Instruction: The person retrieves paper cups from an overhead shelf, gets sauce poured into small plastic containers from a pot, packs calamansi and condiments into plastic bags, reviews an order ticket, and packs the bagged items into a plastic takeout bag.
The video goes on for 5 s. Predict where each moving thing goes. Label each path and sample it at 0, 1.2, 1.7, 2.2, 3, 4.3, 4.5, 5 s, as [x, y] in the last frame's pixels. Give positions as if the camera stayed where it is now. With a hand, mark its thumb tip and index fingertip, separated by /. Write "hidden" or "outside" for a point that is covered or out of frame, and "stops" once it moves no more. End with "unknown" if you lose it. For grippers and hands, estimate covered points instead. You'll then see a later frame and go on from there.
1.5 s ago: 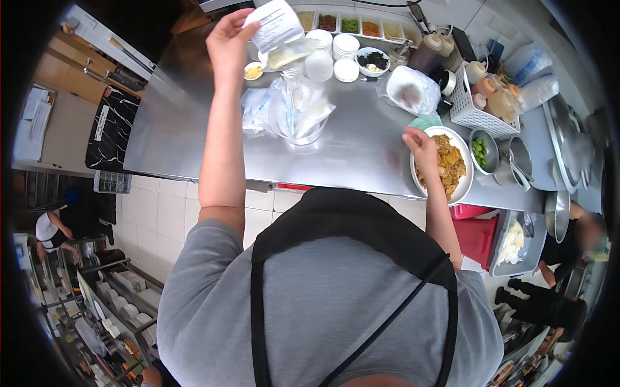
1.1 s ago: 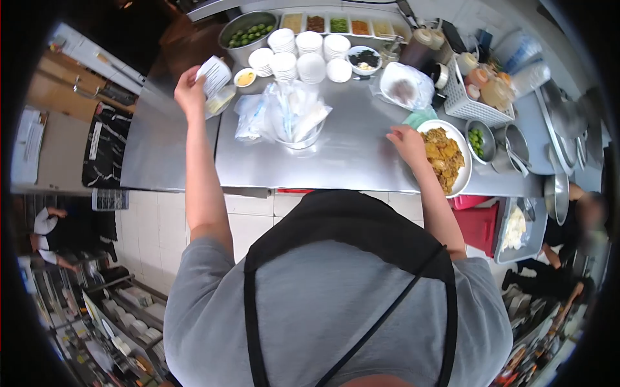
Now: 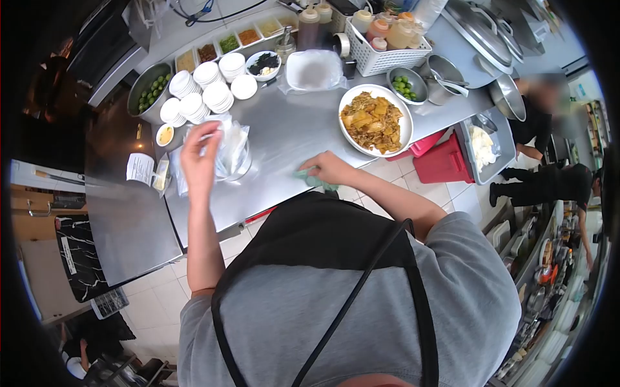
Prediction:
white plate of stir-fried noodles: [375, 121] [338, 125] [341, 118] [321, 128] [313, 137] [317, 135] [316, 136] [311, 147]
green cleaning cloth: [316, 180] [382, 114] [382, 114] [382, 114] [382, 114] [382, 114] [382, 114] [358, 113]
metal spoon: [449, 81] [449, 81] [444, 80] [451, 76] [314, 123] [442, 79] [440, 76] hidden
left hand: [217, 134]/[216, 125] [292, 109]/[300, 97] [285, 120]/[284, 108] [305, 162]/[298, 156] [275, 156]/[264, 145] [278, 155]/[267, 145] [279, 157]/[266, 143] [265, 148]/[261, 137]
right hand: [313, 170]/[305, 167] [418, 79]/[416, 73] [462, 78]/[460, 77] [451, 89]/[451, 79] [349, 124]/[334, 121] [458, 80]/[456, 76] [447, 76]/[448, 74] [349, 94]/[350, 93]

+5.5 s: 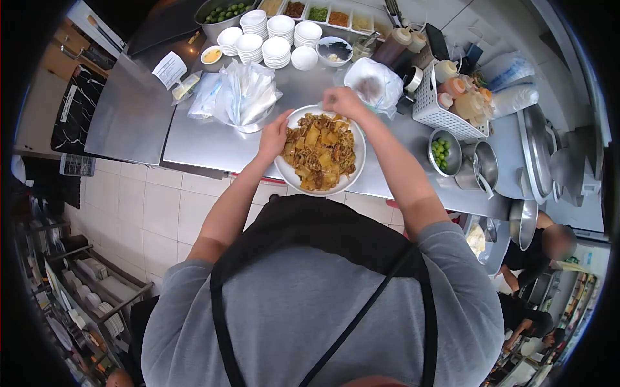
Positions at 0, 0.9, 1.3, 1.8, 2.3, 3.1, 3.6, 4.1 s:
white plate of stir-fried noodles: [320, 151] [320, 149] [322, 147] [320, 137] [325, 137] [326, 140] stops
green cleaning cloth: [326, 105] [363, 110] [377, 145] [383, 152] [401, 146] [382, 143] [386, 136] [391, 174]
left hand: [287, 121]/[291, 111] [287, 119]/[291, 109] [286, 119]/[290, 110] [278, 127]/[278, 117] [288, 126]/[285, 115] [328, 98]/[328, 99] [297, 109]/[296, 110] [294, 115]/[292, 115]
right hand: [327, 108]/[329, 105] [360, 129]/[355, 126] [376, 144]/[369, 145] [389, 159]/[386, 154] [414, 150]/[415, 148] [374, 153]/[370, 147] [387, 143]/[387, 135] [400, 167]/[394, 160]

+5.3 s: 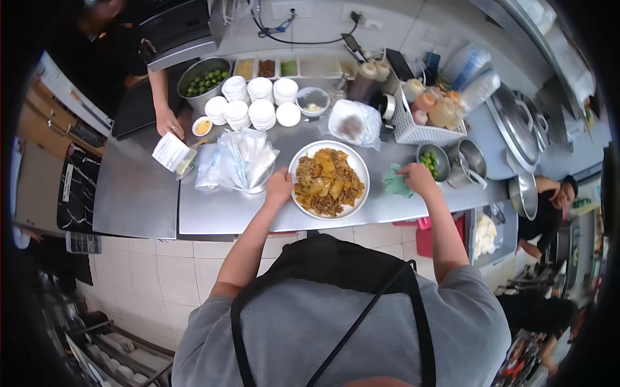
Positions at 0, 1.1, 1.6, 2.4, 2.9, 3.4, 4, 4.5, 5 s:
white plate of stir-fried noodles: [328, 180] [328, 178] [328, 178] [328, 178] [328, 178] [328, 178] [328, 178] [329, 178] [362, 180]
green cleaning cloth: [396, 180] hidden hidden [388, 165] [388, 165] [388, 165] [382, 169] [395, 167] [395, 167]
bowl filled with clear plastic bags: [247, 162] [247, 162] [247, 162] [247, 162] [247, 162] [247, 162] [247, 162] [253, 152] [283, 150]
pinch of chopped green onions: hidden hidden [296, 70] [326, 173] [329, 177] [365, 177] stops
left hand: [289, 173]/[288, 171] [268, 314]/[268, 315] [253, 290]/[254, 291] [247, 268]/[247, 269] [244, 273]/[245, 274] [249, 267]/[249, 270] [227, 186]/[225, 188] [239, 172]/[232, 171] [255, 174]/[256, 169]
right hand: [404, 179]/[397, 175] [282, 63]/[282, 64] [292, 61]/[290, 60] [336, 162]/[335, 160] [334, 172]/[336, 171] [344, 180]/[339, 175] [389, 162]/[386, 157] [367, 181]/[362, 179] [399, 185]/[398, 183]

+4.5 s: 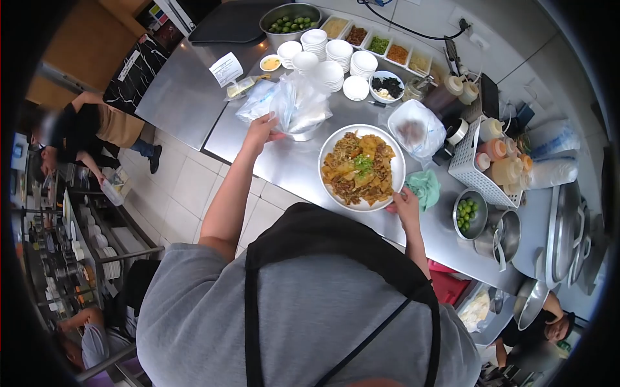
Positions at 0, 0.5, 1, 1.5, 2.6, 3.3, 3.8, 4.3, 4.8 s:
white plate of stir-fried noodles: [362, 168] [393, 188] stops
bowl filled with clear plastic bags: [301, 106] [330, 119] stops
large translucent plastic bag with supplies: hidden hidden hidden hidden hidden [416, 239] [396, 306] [360, 296] [232, 180]
left hand: [278, 119]/[275, 115] [290, 128]/[295, 124] [305, 123]/[300, 118] [391, 240]/[403, 230] [415, 253]/[437, 255] [417, 255]/[439, 256] [416, 262]/[438, 256] [336, 302]/[360, 290] [222, 178]/[217, 171]
right hand: [395, 193]/[393, 187] [425, 215]/[426, 212] [417, 272]/[408, 275] [411, 302]/[406, 305] [431, 209]/[434, 206] [431, 237]/[430, 233] [406, 306]/[405, 298] [360, 276]/[367, 251] [242, 185]/[254, 165]

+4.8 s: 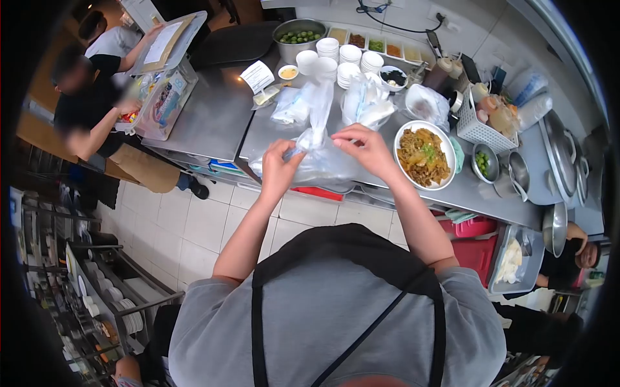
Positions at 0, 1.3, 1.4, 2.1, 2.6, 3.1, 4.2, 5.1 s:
large translucent plastic bag with supplies: [312, 155] [312, 141] [315, 148] [319, 152] [317, 151] [317, 153] [323, 140] [264, 53]
left hand: [301, 155]/[294, 149] [307, 104]/[295, 90] [315, 120]/[310, 101] [318, 137]/[316, 127] [313, 141]/[311, 134] [317, 139]/[316, 133] [316, 130]/[309, 131] [213, 72]/[215, 75]
right hand: [337, 147]/[339, 133] [324, 135]/[326, 131] [323, 137]/[325, 131] [322, 139]/[322, 133] [326, 131]/[328, 131] [325, 140]/[325, 136] [332, 120]/[332, 116] outside

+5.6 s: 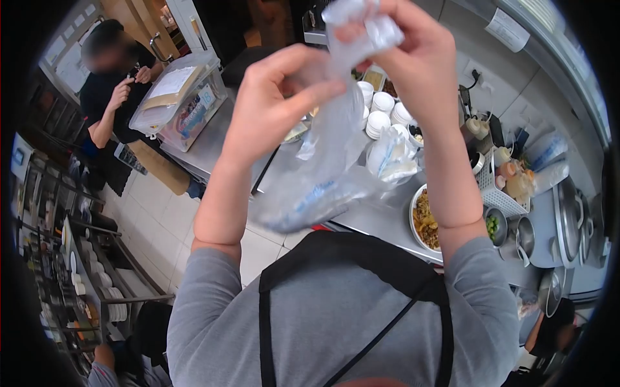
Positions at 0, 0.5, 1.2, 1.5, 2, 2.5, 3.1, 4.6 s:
large translucent plastic bag with supplies: [320, 174] [312, 158] [335, 166] [326, 154] [315, 178] [331, 173] [318, 179] [303, 161]
left hand: [331, 92]/[328, 71] [279, 88]/[272, 86] [302, 131]/[288, 126] [256, 127]/[251, 123] [271, 141]/[276, 142] [302, 179]/[299, 175] [253, 174]/[264, 177] [241, 146]/[237, 134]
right hand: [361, 31]/[352, 12] [361, 83]/[370, 74] [376, 80]/[387, 64] [446, 71]/[456, 66] [322, 172]/[327, 170] [315, 169]/[317, 163] [365, 170]/[369, 162] [331, 170]/[329, 144]

